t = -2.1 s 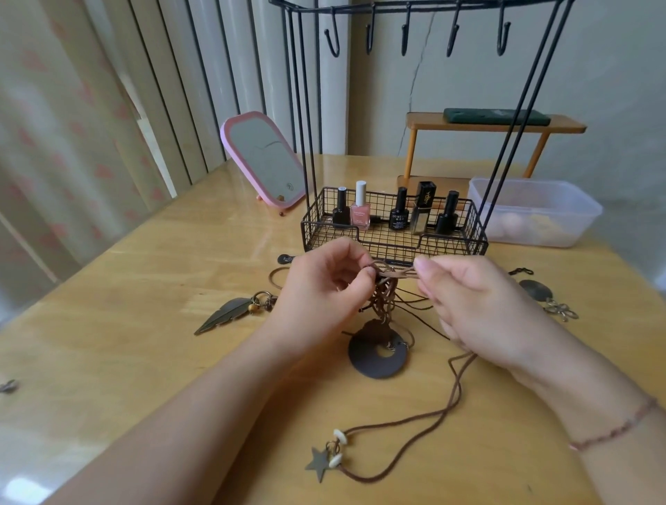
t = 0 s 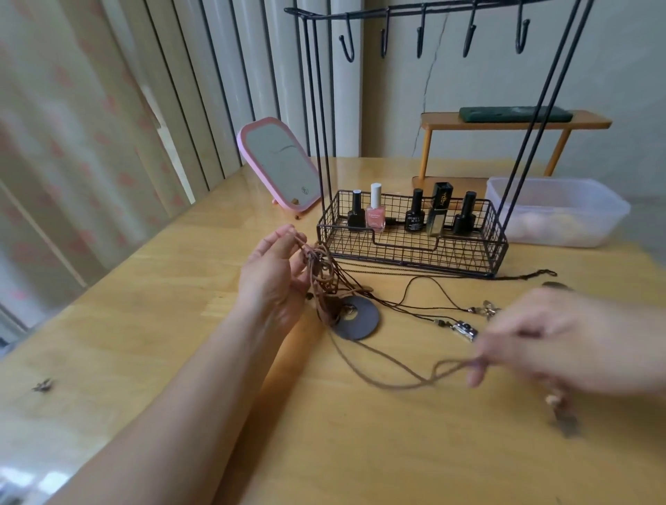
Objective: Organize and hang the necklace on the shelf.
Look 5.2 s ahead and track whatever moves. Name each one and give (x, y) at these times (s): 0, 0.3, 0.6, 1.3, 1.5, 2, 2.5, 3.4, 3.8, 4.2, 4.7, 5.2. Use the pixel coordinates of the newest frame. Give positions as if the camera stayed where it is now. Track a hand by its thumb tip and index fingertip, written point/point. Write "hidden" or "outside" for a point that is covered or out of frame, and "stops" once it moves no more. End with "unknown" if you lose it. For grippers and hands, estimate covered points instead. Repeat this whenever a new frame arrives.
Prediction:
tangled bunch of cord necklaces with pendants: (331, 286) (353, 288) (358, 312) (412, 282) (412, 296) (411, 295) (387, 306) (394, 300) (385, 302) (397, 306) (378, 289) (373, 279)
left hand: (299, 231)/(298, 226) (316, 207)/(356, 218) (360, 226)/(386, 222) (267, 219)/(303, 239) (293, 238)/(303, 235) (378, 284)/(326, 320) (373, 314)/(366, 315) (374, 298)/(375, 310) (370, 304)/(367, 305) (388, 325)/(387, 301) (336, 248)/(340, 255) (301, 241)/(314, 243)
right hand: (497, 365)/(490, 399) (394, 269)/(396, 270) (366, 284)/(364, 278) (484, 242)/(471, 255) (471, 248)/(478, 237) (381, 359)/(402, 375) (396, 287)/(386, 284) (421, 281)/(419, 285) (380, 325)/(379, 292) (437, 350)/(449, 323) (464, 343)/(477, 341) (597, 187)/(597, 199)

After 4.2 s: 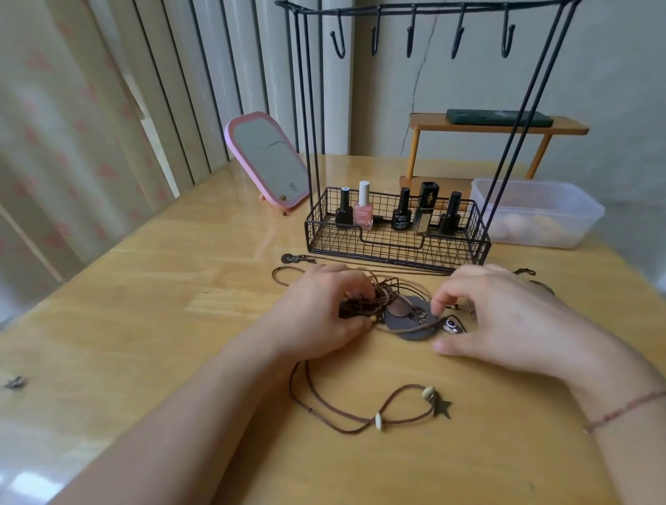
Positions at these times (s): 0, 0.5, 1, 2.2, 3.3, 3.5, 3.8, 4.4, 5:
tangled bunch of cord necklaces with pendants: (383, 302) (364, 285) (360, 275) (369, 282) (359, 286) (362, 287) (363, 292) (380, 289) (409, 312)
left hand: (373, 321)/(373, 297) (323, 244)/(327, 251) (289, 237)/(301, 238) (341, 237)/(352, 234) (311, 227)/(317, 250) (321, 226)/(323, 254) (319, 222)/(319, 247) (299, 255)/(313, 231) (411, 294)/(405, 306)
right hand: (421, 345)/(433, 319) (446, 339)/(459, 337) (573, 189)/(573, 200) (374, 281)/(386, 265) (384, 284)/(383, 303) (357, 297)/(370, 268) (377, 286)/(369, 262) (466, 228)/(440, 218) (600, 179)/(626, 134)

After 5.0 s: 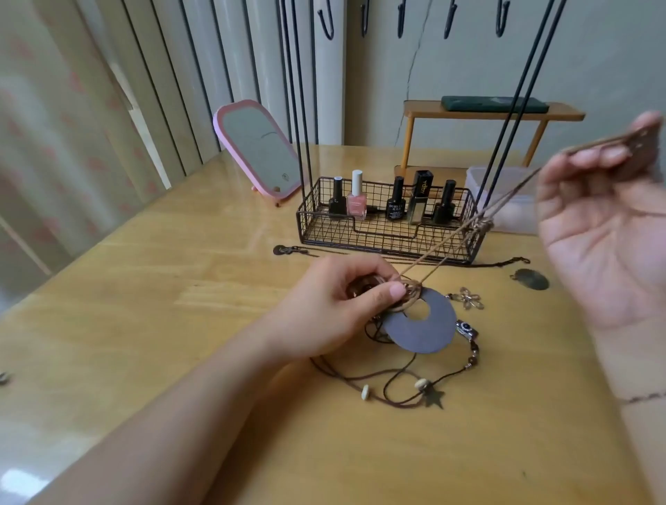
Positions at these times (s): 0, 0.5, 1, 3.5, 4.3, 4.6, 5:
tangled bunch of cord necklaces with pendants: (401, 302) (371, 291) (367, 274) hidden (399, 299) (386, 295) (372, 294)
left hand: (403, 283)/(397, 296) (360, 243)/(372, 263) (341, 237)/(349, 238) unknown
right hand: (595, 162)/(623, 113) (409, 268)/(421, 285) (368, 294)/(393, 256) unknown

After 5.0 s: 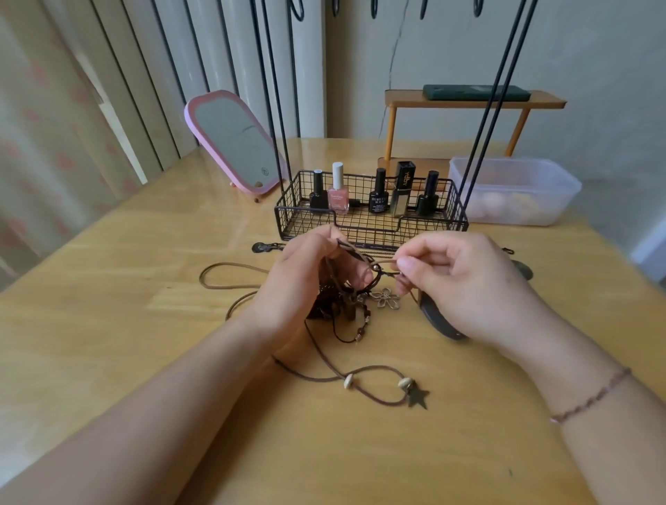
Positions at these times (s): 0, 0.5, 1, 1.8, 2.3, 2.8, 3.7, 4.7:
tangled bunch of cord necklaces with pendants: (352, 292) (349, 293) (347, 293) (352, 293) (356, 296) (350, 295) (351, 293) (368, 303)
left hand: (334, 240)/(353, 257) (366, 253)/(326, 258) (368, 270)/(327, 249) (374, 268)/(332, 253) (365, 277)/(343, 261) (350, 266)/(332, 261) (313, 269)/(345, 250) (369, 302)/(375, 267)
right hand: (397, 257)/(388, 269) (398, 244)/(387, 254) (386, 250)/(390, 293) (381, 270)/(382, 261) (376, 272)/(377, 264) (393, 244)/(389, 249) (440, 210)/(416, 205) (463, 193)/(460, 169)

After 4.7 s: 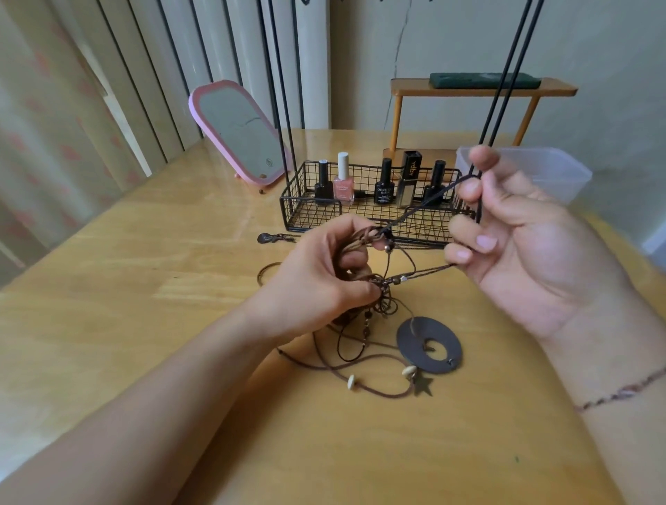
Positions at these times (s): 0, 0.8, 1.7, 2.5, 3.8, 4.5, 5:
tangled bunch of cord necklaces with pendants: (375, 292) (362, 290) (366, 290) (363, 291) (359, 281) (364, 281) (345, 293)
left hand: (375, 291)/(382, 256) (366, 304)/(388, 221) (373, 261)/(374, 276) (369, 286)/(363, 255) (353, 276)/(356, 242) (360, 287)/(371, 225) (318, 287)/(360, 246)
right hand: (472, 180)/(470, 155) (392, 271)/(390, 259) (468, 186)/(459, 186) (444, 247)/(433, 211) (396, 266)/(394, 292) (394, 258)/(380, 255) (599, 157)/(620, 162)

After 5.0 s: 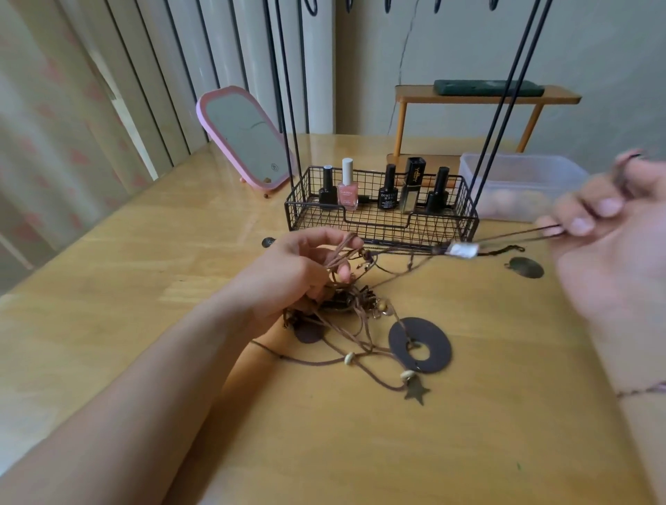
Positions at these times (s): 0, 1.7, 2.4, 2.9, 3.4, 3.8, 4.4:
left hand: (322, 292)/(363, 252) (313, 230)/(318, 262) (334, 265)/(346, 258) (305, 237)/(330, 244) unknown
right hand: (601, 168)/(622, 173) (603, 187)/(611, 193) (381, 281)/(386, 275) (436, 248)/(448, 270) unknown

